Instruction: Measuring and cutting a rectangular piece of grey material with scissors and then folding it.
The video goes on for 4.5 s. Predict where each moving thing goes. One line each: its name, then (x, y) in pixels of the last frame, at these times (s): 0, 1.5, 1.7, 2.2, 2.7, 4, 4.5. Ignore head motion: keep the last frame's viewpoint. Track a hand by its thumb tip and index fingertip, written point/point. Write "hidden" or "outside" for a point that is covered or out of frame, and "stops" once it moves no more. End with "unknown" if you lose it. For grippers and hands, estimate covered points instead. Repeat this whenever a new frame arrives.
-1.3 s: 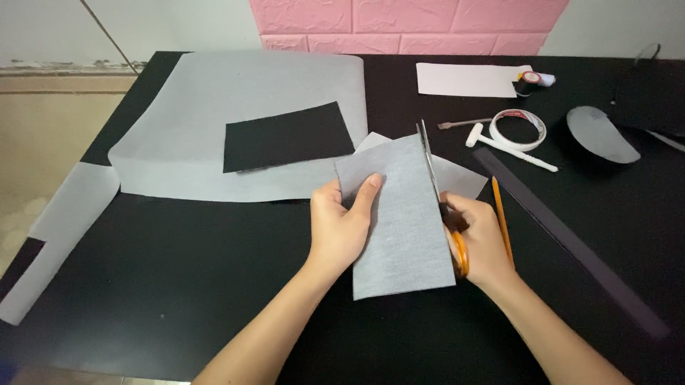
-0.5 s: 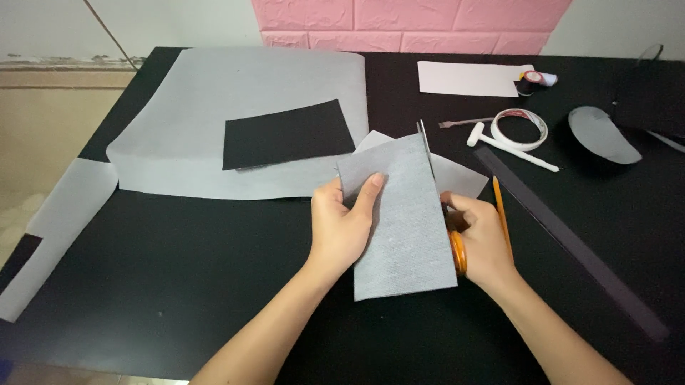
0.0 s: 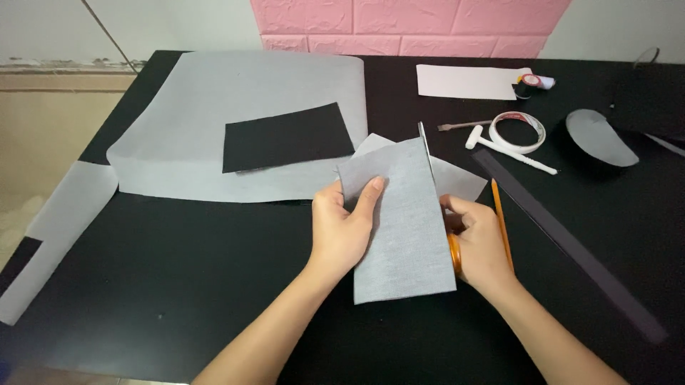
orange-handled scissors: (443, 207) (447, 206) (448, 205) (448, 205) (443, 204) (442, 206) (465, 191)
right hand: (408, 227)/(421, 222) (407, 217)/(422, 221) (408, 215)/(423, 223) (410, 215)/(421, 218) (412, 203)/(427, 229) (409, 223)/(416, 216) (432, 190)/(439, 220)

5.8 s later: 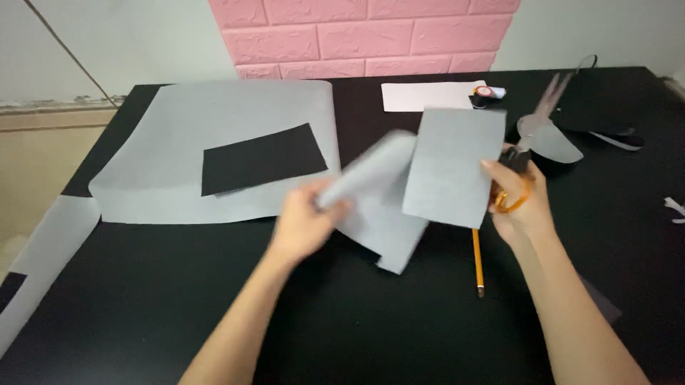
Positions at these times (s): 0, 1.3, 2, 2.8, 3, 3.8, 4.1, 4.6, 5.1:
orange-handled scissors: (521, 148) (460, 206) (409, 207) stops
grey rectangle with black reverse: (454, 166) (392, 268) (348, 185) (383, 221) (382, 224) (384, 225) stops
grey offcut with a thin tail: (380, 198) (234, 171) stops
left hand: (348, 204)/(345, 183) (375, 267)/(372, 219) (307, 173)/(307, 176) (368, 207)/(365, 180) (367, 208)/(364, 184) (376, 207)/(362, 190) (359, 202)/(354, 198) (357, 204)/(352, 201) (359, 192)/(358, 190)
right hand: (477, 158)/(492, 148) (451, 231)/(459, 206) (420, 210)/(414, 178) (396, 213)/(376, 200) (395, 222)/(374, 203) (403, 221)/(388, 198) (400, 229)/(387, 205) (394, 228)/(378, 204) (396, 219)/(373, 213)

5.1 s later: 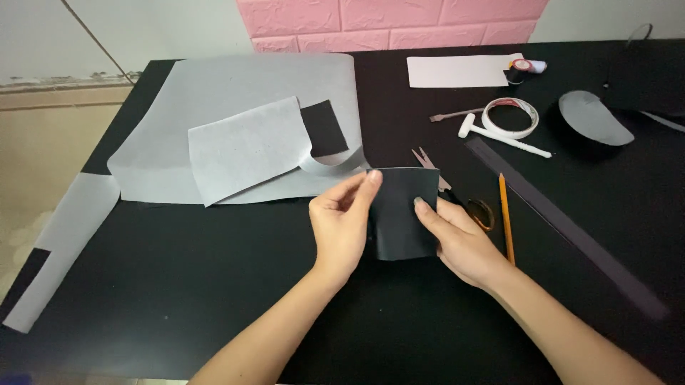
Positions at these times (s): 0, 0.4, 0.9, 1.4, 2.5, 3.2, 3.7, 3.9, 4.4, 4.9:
grey rectangle with black reverse: (406, 213) (403, 216) (399, 213) (403, 204) (400, 225) (400, 225) (405, 204) (399, 207) (428, 270) (385, 273)
left hand: (382, 173)/(380, 171) (376, 178)/(374, 176) (381, 178)/(379, 170) (376, 175)/(377, 196) (381, 173)/(398, 178) (370, 177)/(378, 192) (380, 180)/(382, 178) (375, 184)/(379, 178) (449, 311)/(440, 228) (343, 249)/(358, 221)
right hand: (420, 202)/(395, 195) (411, 205)/(385, 212) (414, 222)/(404, 221) (415, 214)/(405, 215) (424, 211)/(420, 210) (422, 209)/(416, 209) (422, 192)/(424, 191) (419, 195)/(426, 199) (445, 184)/(443, 181) (426, 274)/(404, 251)

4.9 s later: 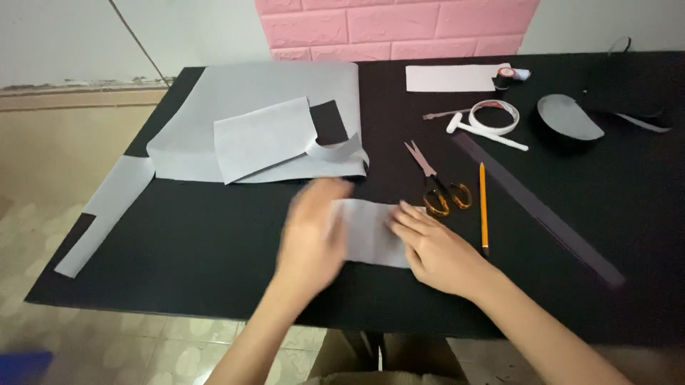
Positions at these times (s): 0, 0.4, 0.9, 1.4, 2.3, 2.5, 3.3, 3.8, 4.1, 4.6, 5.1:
grey rectangle with black reverse: (370, 233) (370, 234) (373, 243) (384, 245) stops
grey rectangle with black reverse: (627, 102) (627, 102) (627, 102) (627, 102) (645, 123) (625, 70) (416, 169) (378, 238) (384, 242) (387, 246) (390, 251)
left hand: (337, 213)/(350, 189) (354, 246)/(328, 204) (346, 265)/(336, 217) (318, 174)/(318, 151) (294, 167)/(277, 135) (293, 167)/(271, 133) (328, 195)/(375, 177) (352, 235)/(344, 214) (355, 242)/(347, 202) (358, 245)/(352, 211) (348, 235)/(348, 220)
right hand: (410, 244)/(392, 226) (410, 248)/(393, 222) (422, 258)/(405, 229) (522, 198)/(521, 190) (624, 156)/(629, 130) (675, 93)/(667, 85) (469, 189)/(470, 175) (435, 241)/(434, 209) (439, 237)/(440, 213) (447, 241)/(441, 231) (445, 242)/(442, 231)

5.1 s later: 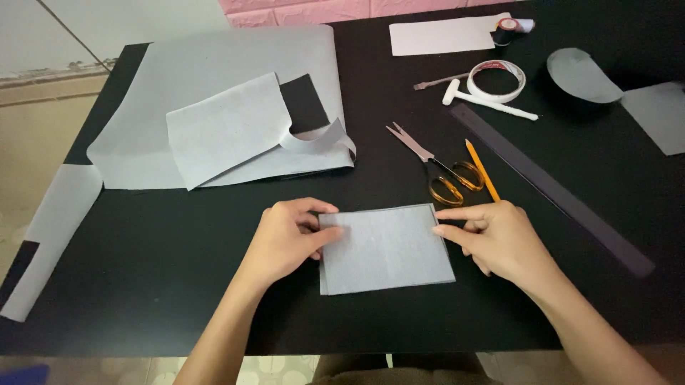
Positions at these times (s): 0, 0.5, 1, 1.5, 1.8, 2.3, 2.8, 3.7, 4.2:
grey rectangle with black reverse: (385, 248) (383, 247) (383, 247) (385, 239) (388, 235) (382, 235) (381, 248) (389, 250) (394, 245)
left hand: (336, 234)/(335, 215) (336, 231)/(337, 211) (337, 232)/(336, 210) (338, 218)/(337, 207) (340, 213)/(343, 196) (337, 213)/(339, 199) (335, 230)/(338, 210) (347, 231)/(345, 211) (408, 282)/(406, 218)
right hand: (447, 230)/(442, 217) (445, 231)/(444, 219) (445, 228)/(444, 228) (439, 230)/(437, 234) (443, 221)/(441, 229) (442, 237)/(435, 224) (447, 240)/(442, 215) stops

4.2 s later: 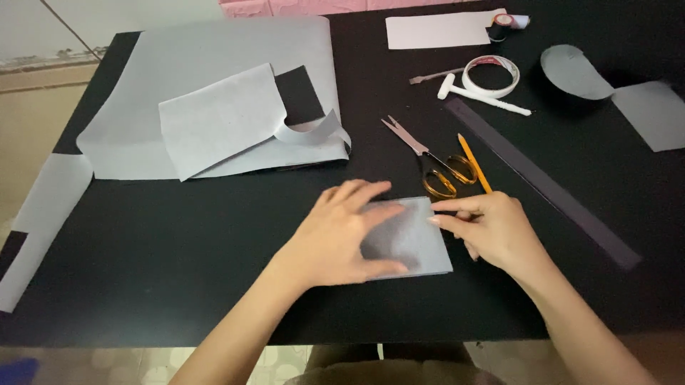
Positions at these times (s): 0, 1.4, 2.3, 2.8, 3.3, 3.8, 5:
grey rectangle with black reverse: (385, 244) (385, 244) (382, 248) (381, 255) (390, 208) (406, 240) (405, 226)
grey rectangle with black reverse: (390, 236) (388, 237) (385, 242) (384, 247) (391, 211) (408, 238) (405, 211)
left hand: (403, 274)/(402, 211) (412, 276)/(409, 213) (406, 222)/(399, 195) (402, 219)/(402, 213) (415, 248)/(416, 252) (414, 276)/(409, 221) (365, 216)/(375, 208)
right hand: (440, 223)/(440, 212) (438, 229)/(434, 216) (436, 253)/(435, 225) (441, 245)/(442, 229) (438, 213)/(431, 183) (427, 242)/(430, 196) (456, 228)/(447, 207)

